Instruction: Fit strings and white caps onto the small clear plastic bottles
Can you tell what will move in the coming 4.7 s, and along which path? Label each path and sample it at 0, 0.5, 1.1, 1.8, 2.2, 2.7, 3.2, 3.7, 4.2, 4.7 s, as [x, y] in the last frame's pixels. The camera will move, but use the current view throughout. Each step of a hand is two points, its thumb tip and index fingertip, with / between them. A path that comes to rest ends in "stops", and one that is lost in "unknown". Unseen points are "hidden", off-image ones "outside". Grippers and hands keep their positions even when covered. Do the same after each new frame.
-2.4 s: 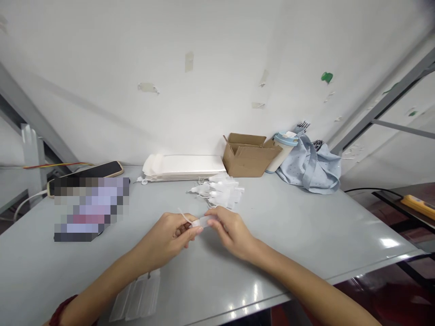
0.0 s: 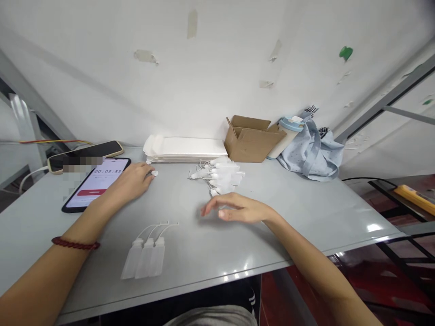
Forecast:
small clear plastic bottle with string: [158, 257] [158, 257] [158, 257] [161, 251] [195, 208] [205, 199] [207, 201] [205, 196] [205, 199] [203, 200]
small white nozzle cap: [154, 173] [154, 173] [154, 173] [150, 174] [170, 182] [193, 196] [196, 197] [196, 196] [195, 196] [193, 199]
left hand: [153, 174]/[154, 171] [154, 174]/[154, 172] [154, 175]/[155, 172] [147, 177]/[151, 171] [173, 184]/[173, 184] [197, 194]/[192, 197] [198, 197]/[195, 199] [198, 195]/[195, 202] [199, 198]/[194, 199] [198, 196]/[191, 211]
right hand: [219, 214]/[212, 221] [261, 270]/[235, 278] [264, 275]/[236, 284] [154, 256]/[176, 259] [193, 213]/[202, 217] [202, 201]/[209, 199] [202, 202]/[207, 203] [207, 197]/[209, 202] [201, 203]/[208, 203] [202, 203]/[205, 204]

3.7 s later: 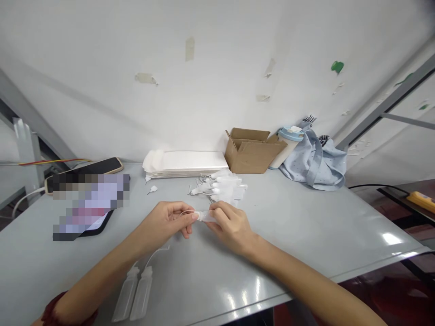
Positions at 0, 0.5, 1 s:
left hand: [199, 215]/[196, 222] [200, 218]/[196, 219] [199, 216]/[192, 233]
right hand: [209, 216]/[211, 222] [203, 223]/[210, 223] [204, 224]/[207, 224]

